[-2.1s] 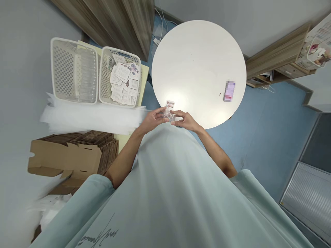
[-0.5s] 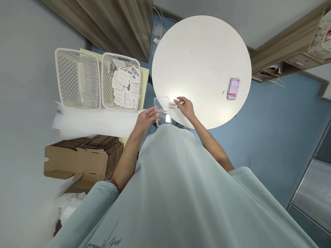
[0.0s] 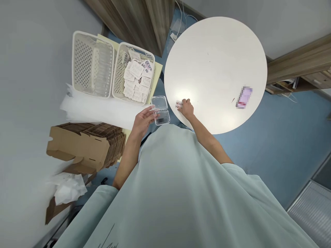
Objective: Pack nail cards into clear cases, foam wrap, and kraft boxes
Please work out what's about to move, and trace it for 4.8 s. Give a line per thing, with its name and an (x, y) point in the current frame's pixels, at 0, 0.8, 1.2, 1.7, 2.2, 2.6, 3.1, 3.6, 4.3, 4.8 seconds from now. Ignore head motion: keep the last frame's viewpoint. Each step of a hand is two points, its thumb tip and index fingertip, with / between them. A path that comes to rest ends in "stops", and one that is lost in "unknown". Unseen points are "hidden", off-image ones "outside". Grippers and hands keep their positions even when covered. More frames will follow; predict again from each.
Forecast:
clear plastic hinged case: (161, 111) (176, 107) (180, 106) (178, 106) (179, 108) (179, 108) (177, 109) (179, 112) (178, 116) (179, 116)
white card of press-on nails: (179, 105) (198, 105) (192, 105) (178, 112) (178, 115) (178, 115) (176, 117) (178, 121) (178, 116) (179, 117)
left hand: (158, 114)/(155, 106) (173, 109)/(171, 101) (177, 107)/(176, 97) (174, 107)/(174, 103) (174, 109)/(176, 105) (174, 109)/(176, 106) (172, 110)/(174, 106) (174, 114)/(175, 110) (172, 106)/(175, 106) (177, 113)/(176, 105)
right hand: (179, 109)/(181, 103) (198, 106)/(201, 103) (192, 105)/(194, 99) (179, 112)/(178, 107) (181, 115)/(177, 107) (182, 115)/(178, 110) (178, 114)/(176, 110) (189, 95)/(187, 103) (182, 125)/(179, 118) (182, 122)/(184, 124)

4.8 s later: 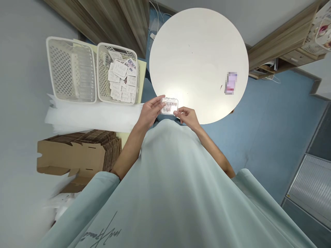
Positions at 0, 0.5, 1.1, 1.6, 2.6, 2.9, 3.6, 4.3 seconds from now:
left hand: (167, 102)/(165, 97) (167, 109)/(164, 105) (166, 108)/(162, 105) (167, 108)/(166, 105) (135, 121)/(134, 116) (123, 122)/(118, 117) (117, 122)/(113, 117) (108, 113)/(117, 110)
right hand: (173, 110)/(176, 114) (174, 109)/(177, 113) (169, 107)/(173, 113) (174, 107)/(174, 109) (151, 111)/(149, 109) (125, 118)/(124, 115) (117, 118)/(121, 119) (130, 112)/(130, 111)

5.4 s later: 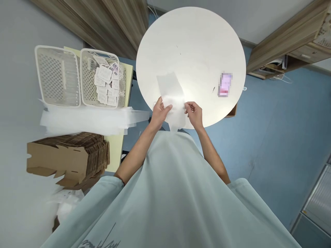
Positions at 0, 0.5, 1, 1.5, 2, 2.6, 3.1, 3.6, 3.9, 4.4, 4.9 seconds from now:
clear plastic hinged case: (158, 107) (158, 107) (158, 107) (158, 107) (158, 107) (158, 107) (158, 107) (176, 103) (176, 104) (175, 104) hidden
white card of press-on nails: (158, 107) (158, 107) (158, 107) (158, 107) (158, 107) (158, 107) (159, 107) (176, 103) (177, 105) (175, 104) hidden
white foam wrap sheet: (172, 99) (171, 98) (167, 91) (167, 93) (175, 91) (178, 94) (180, 96) (182, 94) (182, 94) (179, 92) (175, 92)
left hand: (174, 104)/(170, 95) (174, 105)/(173, 94) (165, 89)/(171, 96) (170, 97)/(168, 94) (167, 92)/(164, 92) (161, 94)/(160, 92) (163, 113)/(160, 107) (179, 110)/(177, 100) (179, 109)/(178, 100) (171, 102)/(170, 99) (170, 104)/(170, 104)
right hand: (185, 102)/(184, 106) (182, 101)/(182, 104) (169, 99)/(178, 104) (169, 97)/(171, 101) (187, 94)/(188, 98) (192, 98)/(193, 101) (193, 102)/(196, 101) (193, 111)/(195, 110) (194, 111)/(193, 113) (178, 108)/(177, 110) (170, 110)/(169, 111)

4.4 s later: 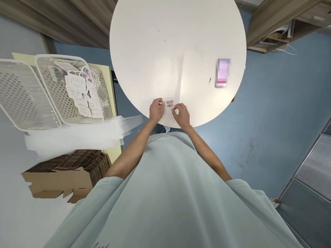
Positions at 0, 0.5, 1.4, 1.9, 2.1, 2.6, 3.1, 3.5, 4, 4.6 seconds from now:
white foam wrap sheet: (172, 90) (167, 90) (167, 90) (167, 91) (169, 91) (169, 91) (169, 93) (165, 91) (168, 90) (166, 84)
left hand: (164, 102)/(163, 98) (163, 104)/(164, 104) (162, 102)/(162, 103) (171, 110)/(173, 103) (176, 119)/(173, 105) (168, 113)/(172, 103) (168, 112)/(172, 105) (167, 113)/(168, 105) (165, 111)/(167, 103) (164, 98)/(161, 103)
right hand: (173, 109)/(172, 111) (165, 111)/(164, 113) (172, 104)/(174, 105) (172, 104)/(174, 105) (173, 104)/(176, 105) (173, 103)/(176, 105) (176, 107)/(169, 104) (178, 110)/(171, 103) (176, 108)/(172, 103) (171, 98)/(173, 100)

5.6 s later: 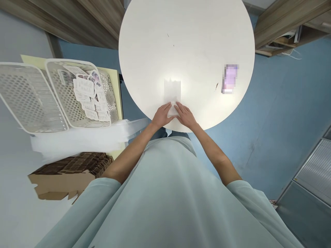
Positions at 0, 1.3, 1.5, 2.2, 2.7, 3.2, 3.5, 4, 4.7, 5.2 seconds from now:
white foam wrap sheet: (173, 99) (173, 98) (173, 104) (172, 104) (173, 104) (159, 104) (150, 103) stops
left hand: (175, 115)/(174, 105) (171, 104)/(173, 98) (171, 115)/(173, 105) (169, 104)/(167, 108) (168, 109)/(164, 105) (155, 109)/(154, 104) (146, 108)/(147, 103) (139, 123)/(141, 115) (116, 164)/(114, 155) (99, 181)/(97, 176)
right hand: (175, 115)/(173, 106) (174, 107)/(171, 99) (177, 113)/(172, 105) (176, 105)/(175, 99) (178, 105)/(177, 99) (162, 108)/(164, 105) (155, 106)/(157, 103) (163, 118)/(165, 115) (136, 141)/(136, 134) (97, 182)/(98, 174)

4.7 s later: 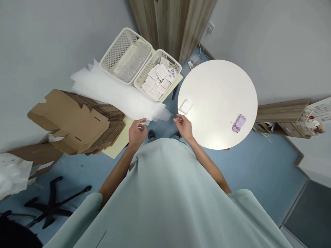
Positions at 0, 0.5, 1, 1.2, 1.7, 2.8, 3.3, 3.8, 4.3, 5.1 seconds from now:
kraft cardboard box blank: (71, 121) (71, 121) (72, 121) (75, 121) (77, 122) (163, 103) (216, 116) (208, 121) (206, 121) (205, 122)
left hand: (145, 126)/(147, 119) (105, 136)/(104, 131) (96, 132)/(103, 132) (97, 131)/(103, 130) (99, 132)/(105, 132) (157, 129)/(167, 123) (208, 130)/(210, 132) (198, 131)/(202, 131) (192, 127)/(195, 124) (193, 124)/(197, 115)
right hand: (174, 118)/(175, 115) (125, 128)/(127, 124) (111, 139)/(109, 132) (117, 136)/(116, 133) (122, 136)/(112, 129) (196, 122)/(196, 123) (228, 131)/(226, 138) (215, 137)/(214, 137) (213, 124)/(218, 119) (199, 136)/(213, 123)

